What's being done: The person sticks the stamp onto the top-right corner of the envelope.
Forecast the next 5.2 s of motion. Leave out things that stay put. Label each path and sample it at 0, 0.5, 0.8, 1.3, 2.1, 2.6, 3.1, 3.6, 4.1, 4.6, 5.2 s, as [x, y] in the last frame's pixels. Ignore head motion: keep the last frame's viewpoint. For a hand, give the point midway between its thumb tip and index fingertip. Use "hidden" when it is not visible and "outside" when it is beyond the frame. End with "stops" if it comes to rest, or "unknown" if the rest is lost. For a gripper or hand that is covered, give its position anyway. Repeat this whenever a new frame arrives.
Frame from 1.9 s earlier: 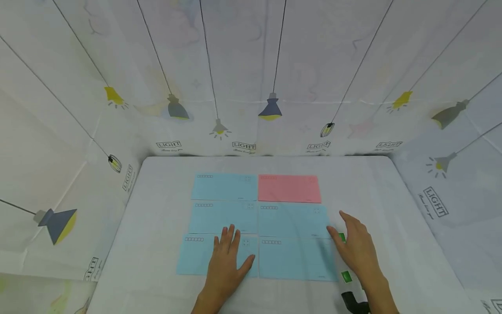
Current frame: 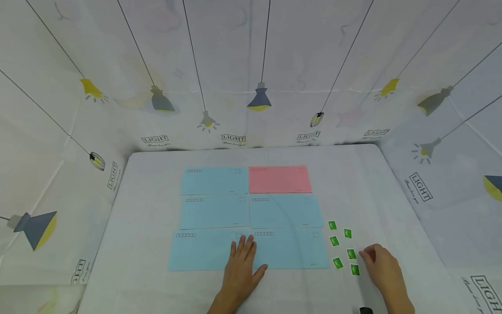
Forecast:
green postage stamp: [355, 270] [354, 268] [354, 268] [355, 268] [354, 260] [336, 243] [322, 235] [310, 233] stops
right hand: [368, 252] [359, 265] [357, 266] [358, 267] [360, 255] [343, 238] [329, 230] [317, 229] stops

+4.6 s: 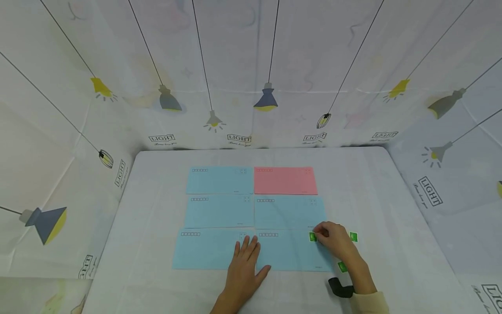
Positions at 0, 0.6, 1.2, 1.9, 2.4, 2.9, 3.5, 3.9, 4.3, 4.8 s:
right hand: [320, 231] [320, 232] [320, 232] [333, 228] [348, 222] [350, 226] [344, 226] stops

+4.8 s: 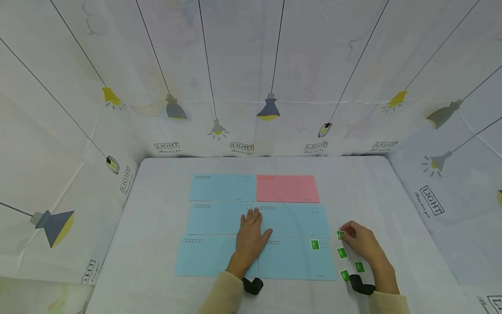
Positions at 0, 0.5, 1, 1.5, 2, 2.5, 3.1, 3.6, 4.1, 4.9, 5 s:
green postage stamp: [341, 235] [339, 224] [321, 213] [308, 210] stops
right hand: [346, 231] [344, 219] [328, 209] [315, 205] [315, 205] [315, 206] [315, 206] [314, 207] [315, 206] [328, 208] [331, 210]

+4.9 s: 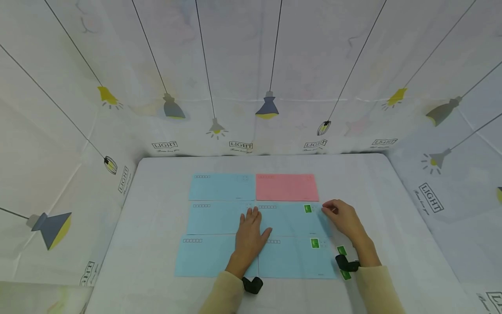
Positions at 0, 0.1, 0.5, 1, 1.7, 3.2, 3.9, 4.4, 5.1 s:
green postage stamp: [342, 250] [342, 250] [342, 250] [342, 251] [341, 251] [342, 245] [337, 229] [321, 205] [307, 182]
right hand: [328, 207] [330, 208] [339, 223] [343, 244] [344, 248] [347, 240] [342, 225] [328, 203] [314, 178]

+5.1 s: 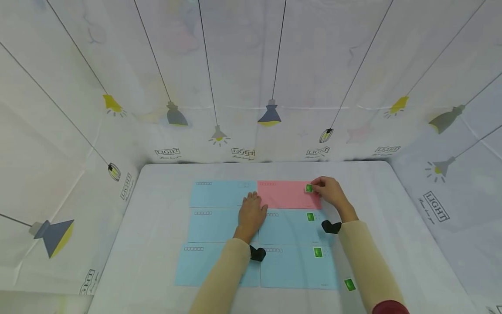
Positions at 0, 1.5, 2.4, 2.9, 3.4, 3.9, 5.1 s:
right hand: [317, 185] [312, 181] [312, 182] [311, 182] [312, 181] [317, 182] [340, 210]

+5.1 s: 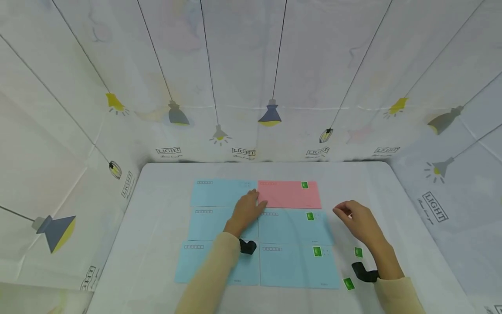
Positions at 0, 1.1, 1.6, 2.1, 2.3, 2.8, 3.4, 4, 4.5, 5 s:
green postage stamp: [358, 252] [358, 252] [359, 252] [358, 251] [358, 252] [358, 251] [354, 244] [312, 235] [272, 239] [247, 245]
left hand: [268, 195] [228, 252] [214, 265] [214, 264] [214, 265] [214, 265] [213, 264] [206, 264] [199, 270] [199, 269]
right hand: [339, 209] [363, 240] [362, 245] [360, 244] [360, 246] [361, 245] [358, 238] [317, 232] [279, 236] [256, 241]

